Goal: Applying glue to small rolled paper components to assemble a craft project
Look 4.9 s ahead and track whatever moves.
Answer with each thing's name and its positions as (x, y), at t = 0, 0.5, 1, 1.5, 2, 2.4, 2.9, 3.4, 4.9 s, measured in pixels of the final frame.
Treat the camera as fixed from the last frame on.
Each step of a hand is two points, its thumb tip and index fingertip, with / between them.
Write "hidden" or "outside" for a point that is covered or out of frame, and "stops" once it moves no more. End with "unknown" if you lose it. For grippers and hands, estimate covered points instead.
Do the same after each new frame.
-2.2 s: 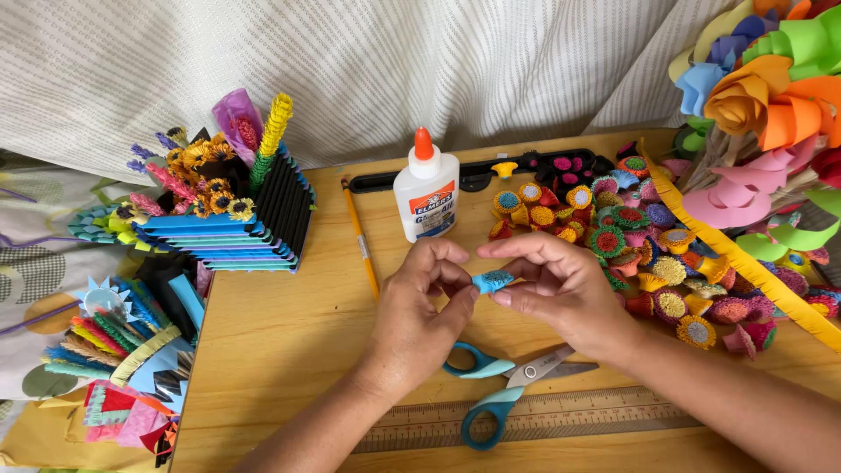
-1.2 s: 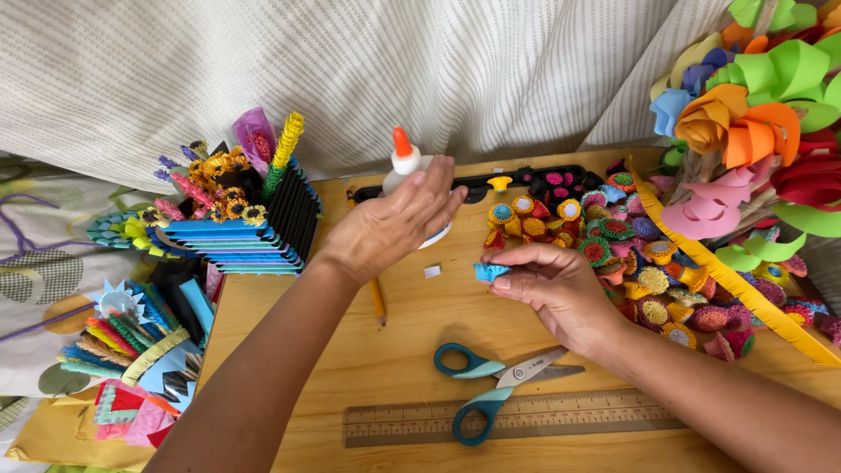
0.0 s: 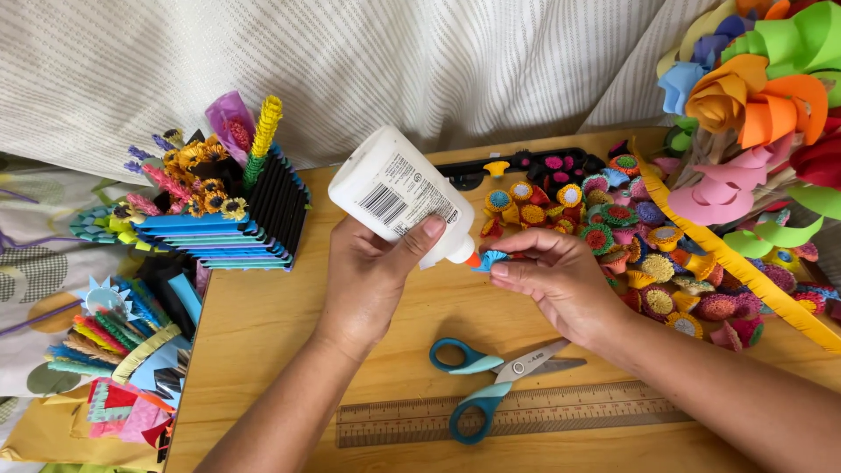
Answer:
white glue bottle with orange tip: (401, 197) (408, 200) (412, 201) (413, 203) (415, 212) (440, 253) (462, 285) (464, 272) (466, 278)
small blue rolled paper flower: (493, 260) (490, 261) (490, 261) (490, 260) (487, 265) (501, 300) (498, 316) (495, 292) (485, 315)
left hand: (442, 220)/(431, 198) (448, 226)/(438, 201) (452, 229)/(441, 203) (452, 229)/(442, 204) (446, 233)/(432, 185) (434, 253)/(477, 244) (461, 287)/(501, 287) (437, 240)/(440, 177) (482, 246)/(501, 232)
right hand: (495, 271)/(492, 249) (495, 270)/(493, 248) (493, 268)/(491, 247) (493, 269)/(490, 249) (493, 271)/(490, 249) (516, 305)/(501, 286) (500, 331)/(478, 306) (501, 304)/(483, 280) (483, 325)/(461, 299)

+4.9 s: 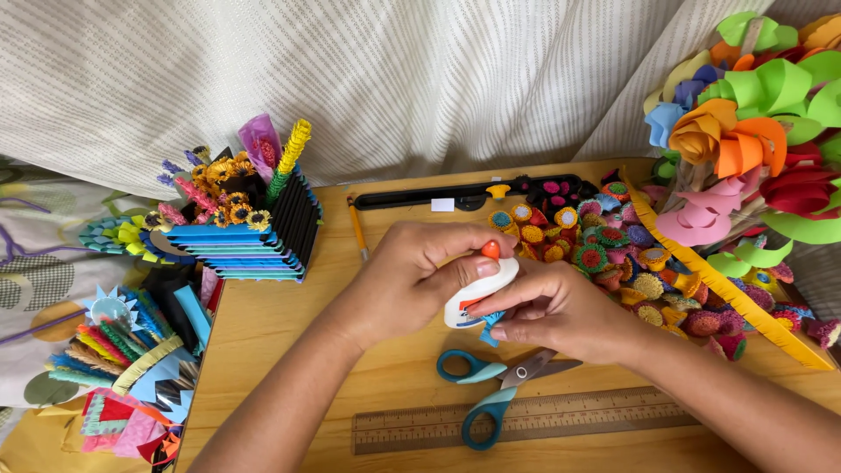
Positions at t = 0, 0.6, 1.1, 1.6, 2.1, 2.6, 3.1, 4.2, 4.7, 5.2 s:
left hand: (494, 259)/(511, 247) (497, 249)/(491, 244) (509, 246)/(478, 247) (494, 252)/(484, 250) (497, 257)/(485, 245) (488, 257)/(476, 242) (476, 243)/(455, 256) (465, 235)/(480, 233) (471, 251)/(483, 247) (492, 241)/(482, 257)
right hand: (490, 336)/(469, 311) (489, 334)/(468, 307) (486, 338)/(465, 304) (484, 341)/(463, 311) (485, 342)/(463, 309) (485, 344)/(462, 307) (477, 346)/(460, 300) (483, 347)/(453, 293) (483, 348)/(455, 295) (479, 344)/(461, 293)

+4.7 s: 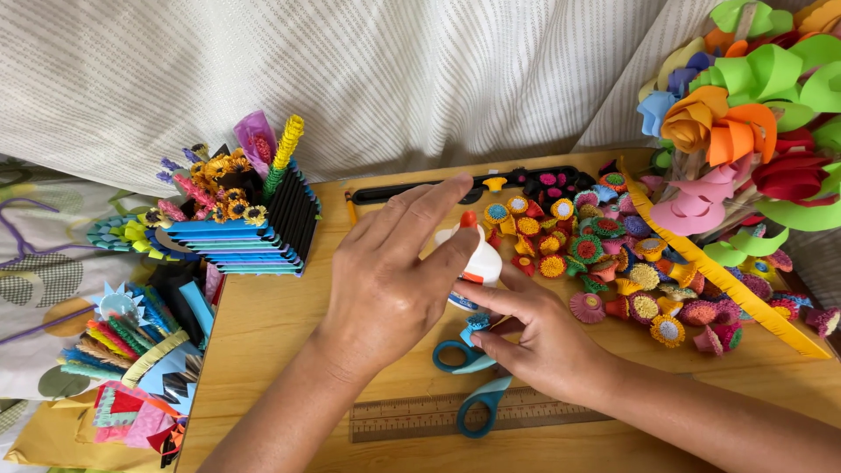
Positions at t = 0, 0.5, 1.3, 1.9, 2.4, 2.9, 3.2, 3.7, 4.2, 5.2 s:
white glue bottle with orange tip: (474, 267) (475, 267) (462, 258) (472, 279) (472, 275) (476, 264) (479, 260) (483, 259) (491, 252) (485, 257)
small blue rolled paper flower: (474, 328) (474, 326) (475, 330) (487, 313) (486, 311) (485, 303) (488, 299) stops
left hand: (456, 241)/(469, 237) (476, 231)/(468, 247) (466, 242)/(454, 226) (466, 247)/(479, 236) (438, 242)/(439, 246) (445, 264)/(441, 273) (451, 270)/(431, 269) (467, 245)/(473, 237) (480, 254)/(476, 251) (356, 213)/(386, 155)
right hand: (476, 338)/(447, 286) (472, 334)/(453, 284) (479, 339)/(451, 299) (485, 323)/(469, 303) (483, 323)/(465, 297) (482, 312)/(466, 287) (487, 308)/(467, 280) (486, 308)/(466, 277) (486, 303)/(471, 271) (491, 303)/(473, 276)

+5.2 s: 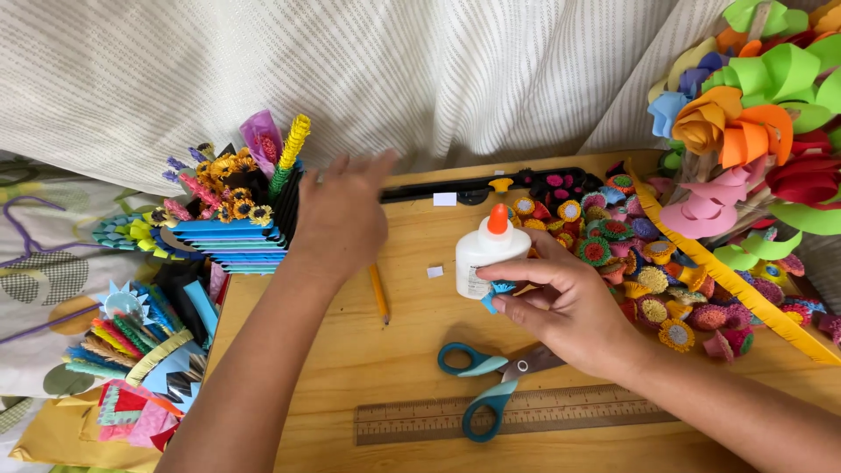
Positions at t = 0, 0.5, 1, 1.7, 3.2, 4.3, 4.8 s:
small blue rolled paper flower: (497, 294) (501, 293) (501, 294) (513, 283) (500, 291) (527, 283) (533, 329)
left hand: (360, 212)/(390, 154) (420, 222)/(399, 232) (429, 280)/(435, 266) (494, 296)/(493, 287) (496, 339)/(484, 290) (496, 318)/(498, 292) (535, 365)/(531, 330)
right hand: (497, 303)/(478, 276) (500, 304)/(482, 277) (501, 304)/(483, 276) (505, 303)/(489, 257) (506, 305)/(490, 259) (530, 297)/(539, 284) (542, 347)/(552, 328)

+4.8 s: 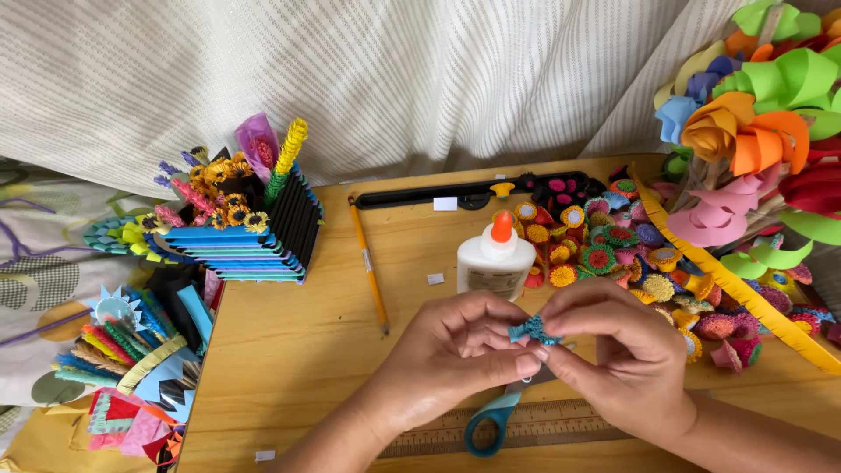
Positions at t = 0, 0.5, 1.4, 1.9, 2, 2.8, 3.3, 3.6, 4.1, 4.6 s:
white glue bottle with orange tip: (494, 265) (494, 265) (494, 265) (494, 265) (494, 265) (412, 239) (427, 248) (431, 252) (436, 253) (438, 254)
small blue rolled paper flower: (531, 331) (510, 315) (514, 319) (519, 316) (515, 317) (507, 314) (514, 324) stops
left hand: (532, 368)/(529, 332) (515, 332)/(512, 319) (512, 323)/(511, 322) (449, 256)/(443, 245) (439, 240)/(445, 222) (428, 259)/(414, 219) (464, 283)/(445, 259) (469, 290)/(448, 262) stops
right hand: (540, 349)/(549, 330) (517, 334)/(520, 312) (525, 329)/(526, 302) (525, 331)/(524, 292) (518, 332)/(517, 299) (511, 324)/(516, 305) (509, 333)/(512, 316) stops

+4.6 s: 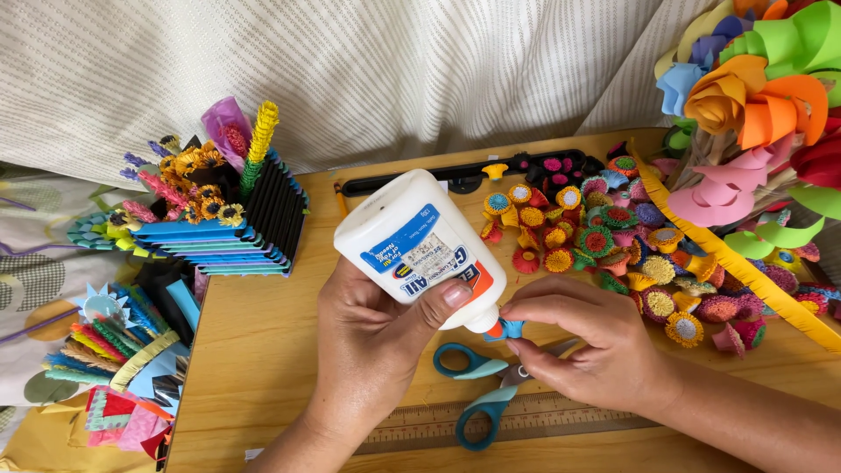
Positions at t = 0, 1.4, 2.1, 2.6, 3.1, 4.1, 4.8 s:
white glue bottle with orange tip: (420, 252) (424, 263) (494, 313) (495, 314) (493, 317) (485, 315) (482, 320)
small blue rolled paper flower: (506, 328) (505, 334) (508, 376) (481, 377) (478, 377) stops
left hand: (463, 291)/(438, 262) (440, 279)/(460, 249) (474, 270)/(468, 240) (494, 311)/(516, 256) (488, 298)/(504, 276) (482, 282)/(501, 266) (473, 276)/(501, 270)
right hand: (505, 336)/(505, 316) (507, 343)/(515, 321) (514, 386)/(508, 363) (497, 379)/(491, 373) (488, 381)/(484, 371) (482, 376)/(475, 364) (481, 381)/(474, 369)

